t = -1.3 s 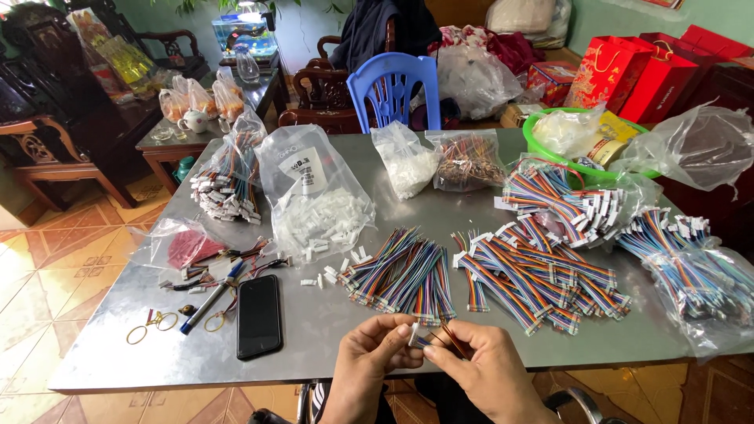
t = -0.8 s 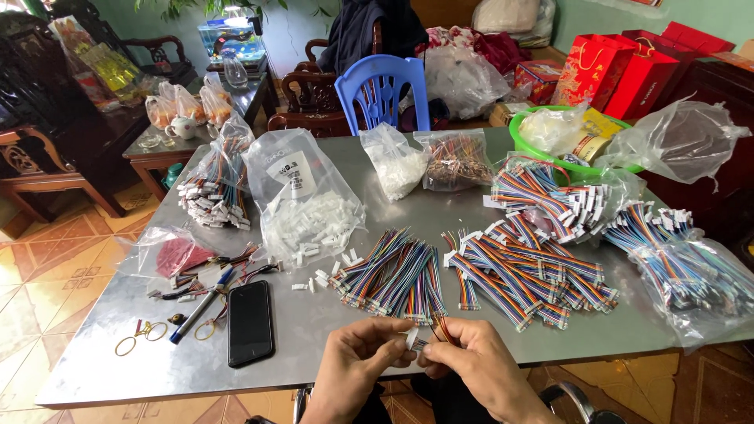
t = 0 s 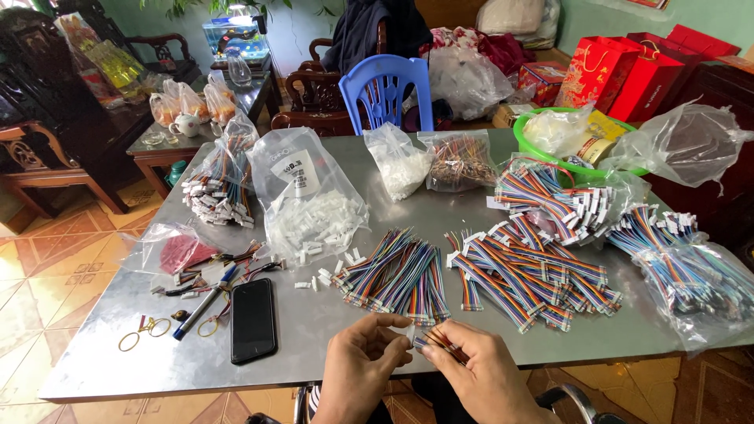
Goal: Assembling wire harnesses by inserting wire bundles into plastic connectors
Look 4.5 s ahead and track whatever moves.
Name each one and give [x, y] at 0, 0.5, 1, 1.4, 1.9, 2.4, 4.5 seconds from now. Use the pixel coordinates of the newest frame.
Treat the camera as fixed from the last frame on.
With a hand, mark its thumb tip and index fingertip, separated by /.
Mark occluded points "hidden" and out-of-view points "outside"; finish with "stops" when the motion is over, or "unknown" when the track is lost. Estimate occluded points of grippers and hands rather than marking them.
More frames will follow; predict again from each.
multicolored ribbon cable with white connector: [429, 339] [425, 342] [429, 341] [427, 340] [422, 340] [421, 339] [442, 348]
left hand: [408, 341]/[412, 328] [411, 344]/[417, 331] [411, 341]/[415, 329] [407, 336]/[413, 331] [412, 337]/[411, 351] [406, 333]/[407, 349] [425, 391]/[434, 397]
right hand: [426, 346]/[434, 359] [426, 345]/[427, 357] [421, 350]/[424, 362] [424, 349]/[423, 360] [422, 348]/[419, 358] [422, 348]/[425, 361] [451, 330]/[452, 342]

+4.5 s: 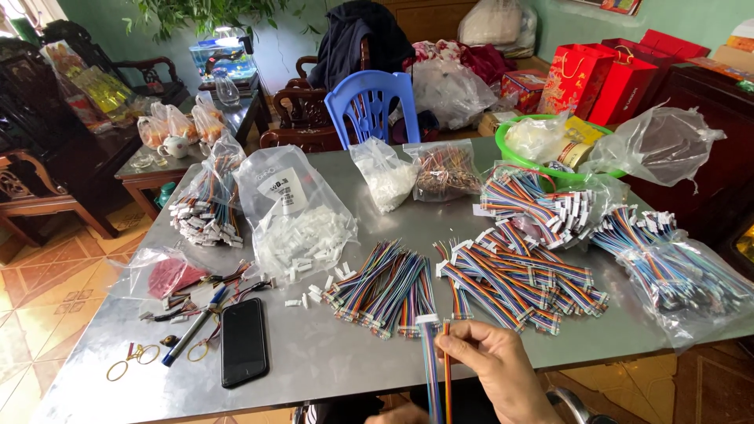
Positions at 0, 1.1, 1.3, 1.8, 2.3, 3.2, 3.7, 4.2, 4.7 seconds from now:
multicolored ribbon cable with white connector: [434, 359] [419, 382] [421, 381] [423, 385] [427, 384] [428, 384] [429, 384] [427, 384] [425, 362]
left hand: [420, 405]/[429, 409] [398, 359]/[402, 347] [398, 356]/[403, 345] [401, 357]/[406, 348] [407, 359]/[412, 352] [410, 362]/[408, 351] [409, 363]/[407, 351] [409, 363]/[407, 355] [400, 341]/[394, 324]
right hand: [438, 341]/[440, 353] [427, 360]/[424, 368] [425, 364]/[422, 372] [423, 364]/[426, 375] [425, 362]/[434, 374] [429, 361]/[436, 378] [425, 361]/[432, 376] [421, 362]/[429, 378] [437, 372]/[429, 363]

